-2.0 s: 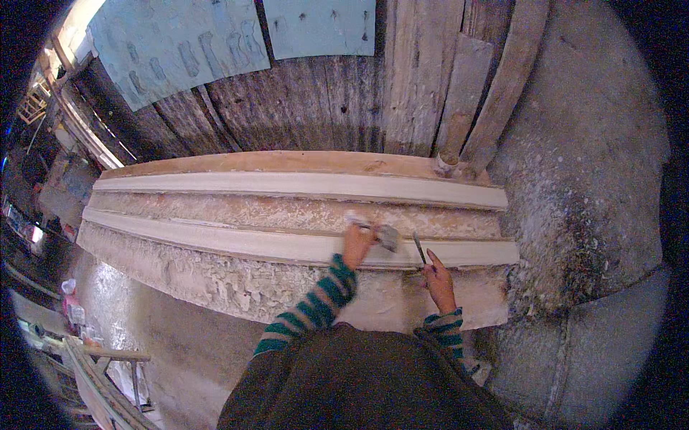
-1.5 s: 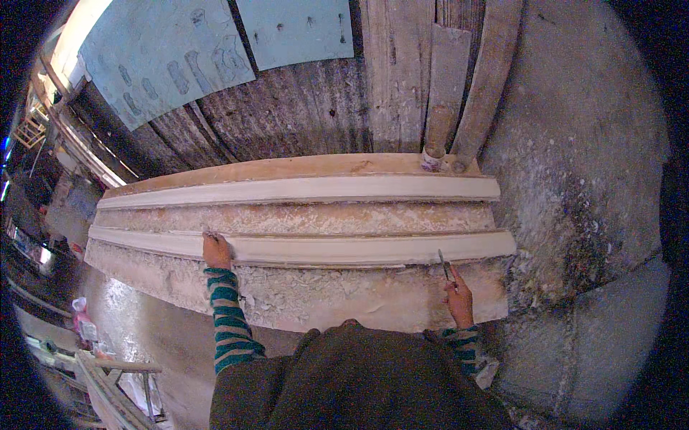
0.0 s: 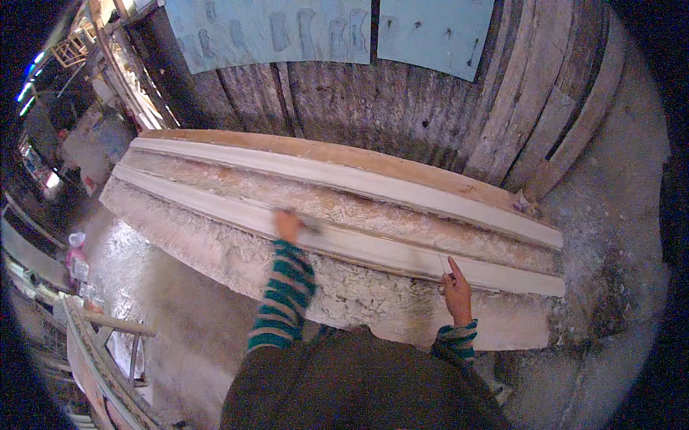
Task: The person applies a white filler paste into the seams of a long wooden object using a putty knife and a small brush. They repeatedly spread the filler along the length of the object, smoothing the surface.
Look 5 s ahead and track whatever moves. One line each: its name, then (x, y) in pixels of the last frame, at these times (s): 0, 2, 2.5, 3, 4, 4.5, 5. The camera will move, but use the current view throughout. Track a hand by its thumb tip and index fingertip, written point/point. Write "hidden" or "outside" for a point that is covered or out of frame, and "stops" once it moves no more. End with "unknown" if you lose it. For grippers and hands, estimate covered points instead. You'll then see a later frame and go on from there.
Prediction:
plaster-covered paintbrush: (301, 223) (337, 225) (280, 224) (323, 227) (222, 225) (232, 237) (235, 245)
dark-handled putty knife: (445, 271) (424, 254) (438, 263) (398, 242) (329, 223) (343, 226) (304, 213)
left hand: (307, 218)/(300, 216) (335, 233)/(330, 218) (279, 221)/(271, 219) (314, 214)/(308, 226) (213, 223)/(214, 223) (218, 236)/(219, 236) (222, 243)/(224, 243)
right hand: (449, 277)/(456, 260) (432, 267)/(431, 263) (446, 276)/(446, 271) (411, 254)/(409, 250) (337, 226)/(343, 229) (353, 229)/(357, 231) (309, 217)/(316, 218)

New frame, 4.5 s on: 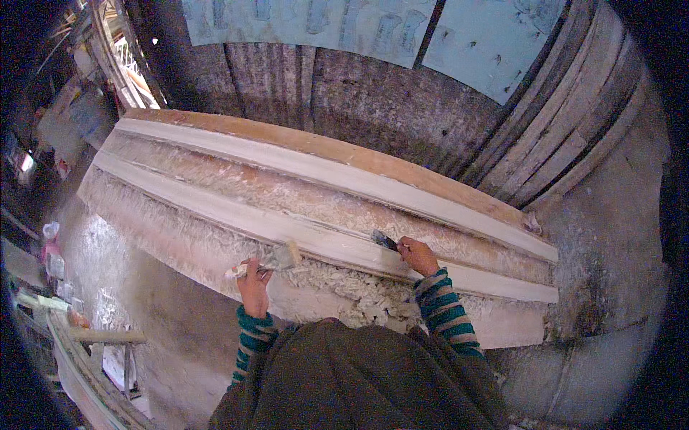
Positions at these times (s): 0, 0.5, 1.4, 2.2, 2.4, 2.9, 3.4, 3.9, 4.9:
plaster-covered paintbrush: (269, 261) (276, 272) (271, 278) (273, 280) (275, 279) (278, 273) (277, 273) (275, 276) (282, 274)
dark-handled putty knife: (389, 243) (349, 230) (375, 238) (319, 228) (364, 238) (313, 226) (336, 226) (352, 228) (307, 217)
left hand: (252, 262)/(250, 261) (260, 272)/(259, 270) (255, 281)/(253, 277) (261, 283)/(258, 280) (262, 283)/(260, 281) (265, 279)/(260, 275) (267, 278)/(265, 276) (267, 282)/(267, 280) (278, 281)/(275, 278)
right hand: (401, 247)/(402, 248) (357, 235)/(360, 235) (382, 241)/(386, 240) (333, 235)/(334, 232) (378, 245)/(380, 242) (325, 233)/(328, 230) (345, 229)/(350, 231) (359, 230)/(363, 234) (317, 221)/(322, 221)

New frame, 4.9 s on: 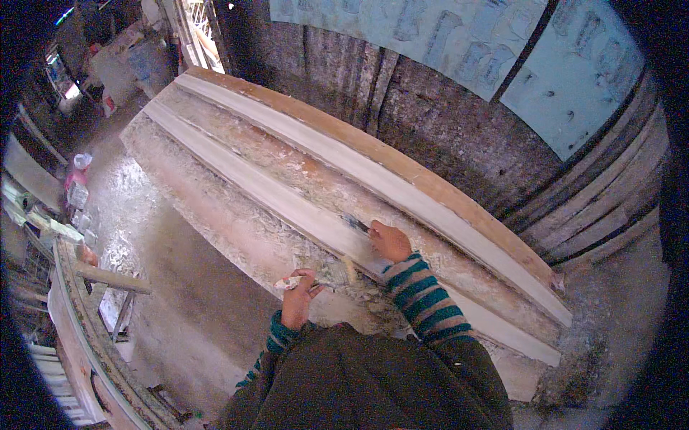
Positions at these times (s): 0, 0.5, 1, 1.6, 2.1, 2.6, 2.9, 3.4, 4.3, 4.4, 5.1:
dark-handled putty knife: (360, 226) (373, 243) (367, 240) (362, 238) (361, 235) (351, 230) (359, 233) (363, 235) (365, 235) (363, 233) (321, 214)
right hand: (369, 233)/(374, 234) (388, 254)/(391, 253) (381, 251)/(382, 250) (378, 252)/(381, 250) (374, 247)/(375, 243) (367, 242)/(366, 239) (375, 241)/(372, 239) (378, 243)/(377, 241) (376, 240)/(373, 237) (377, 242)/(375, 239) (338, 223)/(339, 221)

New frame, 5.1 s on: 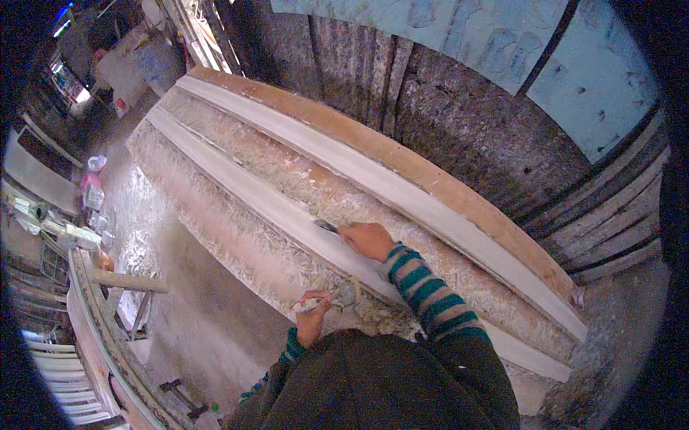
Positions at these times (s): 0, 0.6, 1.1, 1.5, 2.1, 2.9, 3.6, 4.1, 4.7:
plaster-covered paintbrush: (333, 297) (433, 296) (279, 203) (420, 302) (353, 260) (309, 274) (329, 282) stops
dark-handled putty knife: (329, 228) (461, 276) (481, 329) (473, 330) (471, 324) (452, 288) (433, 279) (431, 278) (438, 284)
left hand: (331, 303)/(326, 300) (431, 295)/(428, 293) (278, 200)/(277, 195) (416, 295)/(413, 292) (347, 264)/(347, 261) (306, 276)/(303, 275) (327, 285)/(327, 286) stops
right hand: (348, 238)/(349, 235) (462, 292)/(460, 297) (476, 343)/(473, 346) (471, 347)/(469, 348) (474, 339)/(474, 326) (463, 297)/(456, 288) (445, 288)/(439, 280) (442, 287)/(437, 278) (449, 292)/(441, 282)

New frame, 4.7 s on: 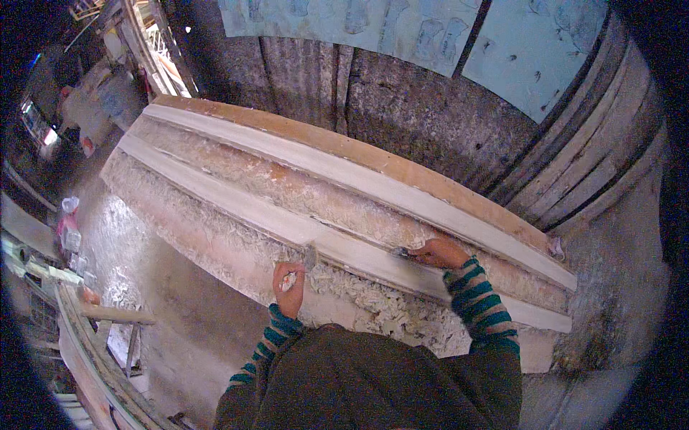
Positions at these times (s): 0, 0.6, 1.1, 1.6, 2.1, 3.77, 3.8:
dark-handled putty knife: (405, 254) (383, 244) (379, 243) (382, 243) (371, 237) (342, 227) (342, 227)
right hand: (417, 259)/(408, 251) (392, 249)/(388, 244) (395, 247)/(390, 242) (393, 247)/(384, 243) (384, 240)/(374, 236) (354, 230)/(348, 228) (352, 229)/(346, 227)

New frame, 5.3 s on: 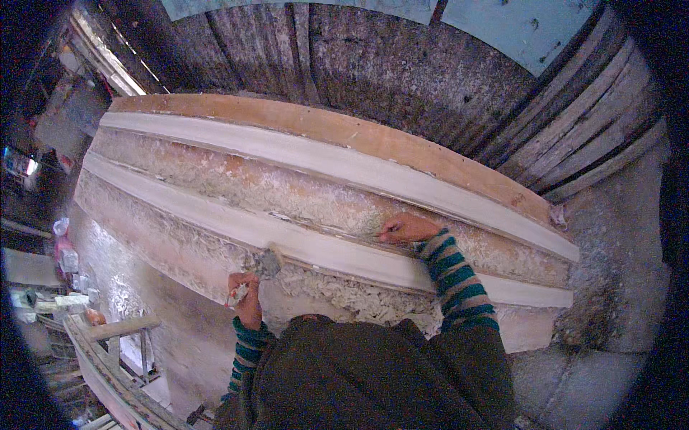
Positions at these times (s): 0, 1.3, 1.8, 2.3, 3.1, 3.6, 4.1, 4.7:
plaster-covered paintbrush: (258, 273) (261, 275) (260, 273) (376, 264) (363, 245) (161, 237) (196, 246) (191, 245)
dark-handled putty knife: (379, 234) (388, 222) (342, 229) (409, 227) (422, 259) (374, 259) (319, 216) (295, 207)
left hand: (256, 279)/(251, 281) (257, 281)/(254, 280) (258, 281)/(254, 281) (381, 264)/(376, 263) (363, 241)/(360, 238) (163, 238)/(159, 239) (196, 253)/(194, 253) (192, 249)/(188, 249)
right hand: (383, 241)/(383, 238) (389, 227)/(390, 226) (353, 231)/(357, 230) (419, 239)/(416, 232) (422, 283)/(426, 263) (387, 275)/(387, 263) (330, 225)/(335, 221) (304, 211)/(310, 206)

